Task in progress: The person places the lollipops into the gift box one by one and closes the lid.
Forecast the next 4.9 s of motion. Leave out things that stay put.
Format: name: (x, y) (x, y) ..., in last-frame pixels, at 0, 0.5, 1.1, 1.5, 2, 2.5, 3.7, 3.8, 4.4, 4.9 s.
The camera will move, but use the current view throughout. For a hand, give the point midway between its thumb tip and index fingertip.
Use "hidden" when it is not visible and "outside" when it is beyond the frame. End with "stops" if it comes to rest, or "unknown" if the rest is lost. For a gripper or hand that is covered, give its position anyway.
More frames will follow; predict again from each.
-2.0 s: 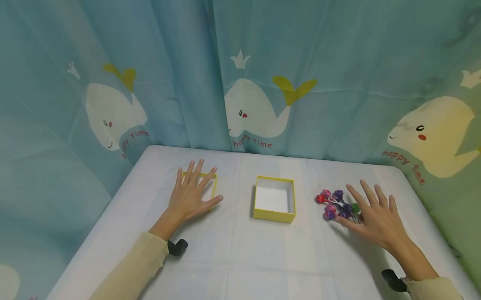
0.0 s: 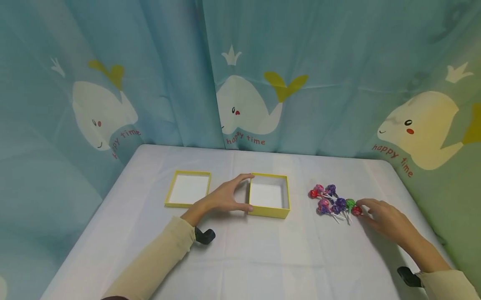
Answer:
red lollipop: (357, 211) (357, 212) (355, 199) (340, 181) (312, 166) (288, 171) (256, 202) stops
right hand: (360, 213) (359, 215) (353, 203) (339, 184) (311, 170) (287, 175) (255, 206) (255, 206) (255, 207) (258, 203)

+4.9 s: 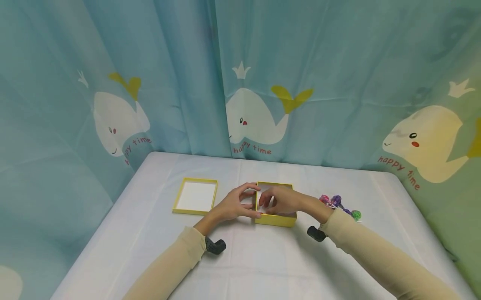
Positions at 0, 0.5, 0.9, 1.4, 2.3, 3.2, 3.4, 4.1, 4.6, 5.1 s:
pink lollipop: (325, 198) (325, 198) (325, 198) (325, 198) (325, 198) (325, 198) (324, 198) (323, 194) (312, 183) (303, 184)
right hand: (263, 211) (280, 199) (302, 192) (320, 196) (322, 197) (322, 202) (322, 202) (320, 198) (311, 187) (302, 187)

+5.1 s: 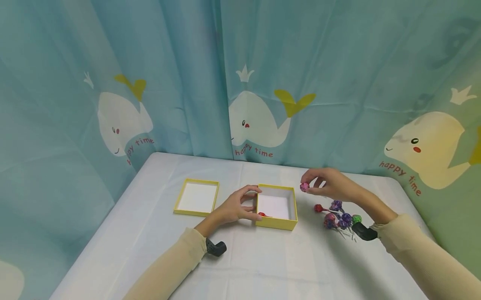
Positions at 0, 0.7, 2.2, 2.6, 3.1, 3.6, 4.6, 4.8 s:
pink lollipop: (304, 187) (273, 198) (263, 210) stops
right hand: (304, 190) (272, 201) (262, 212) (264, 210) (281, 198) (306, 198) (351, 210) (354, 212)

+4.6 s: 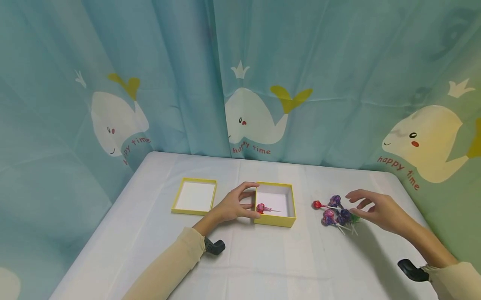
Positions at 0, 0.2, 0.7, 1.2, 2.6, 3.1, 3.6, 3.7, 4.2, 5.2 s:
green lollipop: (354, 217) (354, 217) (354, 217) (355, 214) (354, 201) (342, 185) (322, 174) (318, 174) (297, 177) (267, 195)
right hand: (349, 206) (352, 209) (355, 212) (354, 214) (350, 203) (341, 187) (321, 178) (318, 178) (295, 180) (266, 197)

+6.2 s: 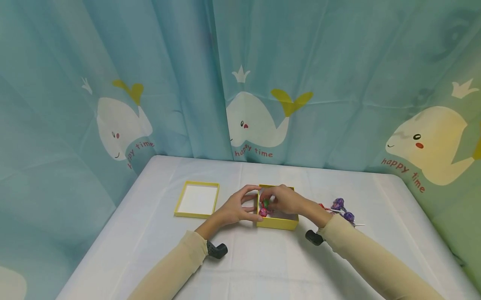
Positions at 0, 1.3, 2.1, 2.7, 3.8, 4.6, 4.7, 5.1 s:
right hand: (264, 206) (263, 207) (289, 195) (312, 199) (317, 210) (318, 210) (318, 209) (318, 204)

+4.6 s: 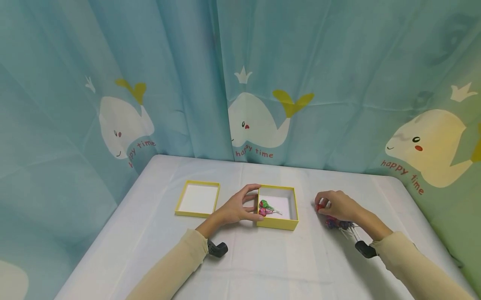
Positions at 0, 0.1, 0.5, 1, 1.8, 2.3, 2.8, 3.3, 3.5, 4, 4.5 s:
red lollipop: (320, 208) (320, 206) (320, 200) (311, 186) (293, 180) (277, 188) (270, 198) stops
right hand: (318, 211) (318, 210) (318, 204) (310, 191) (293, 183) (276, 191) (269, 201) stops

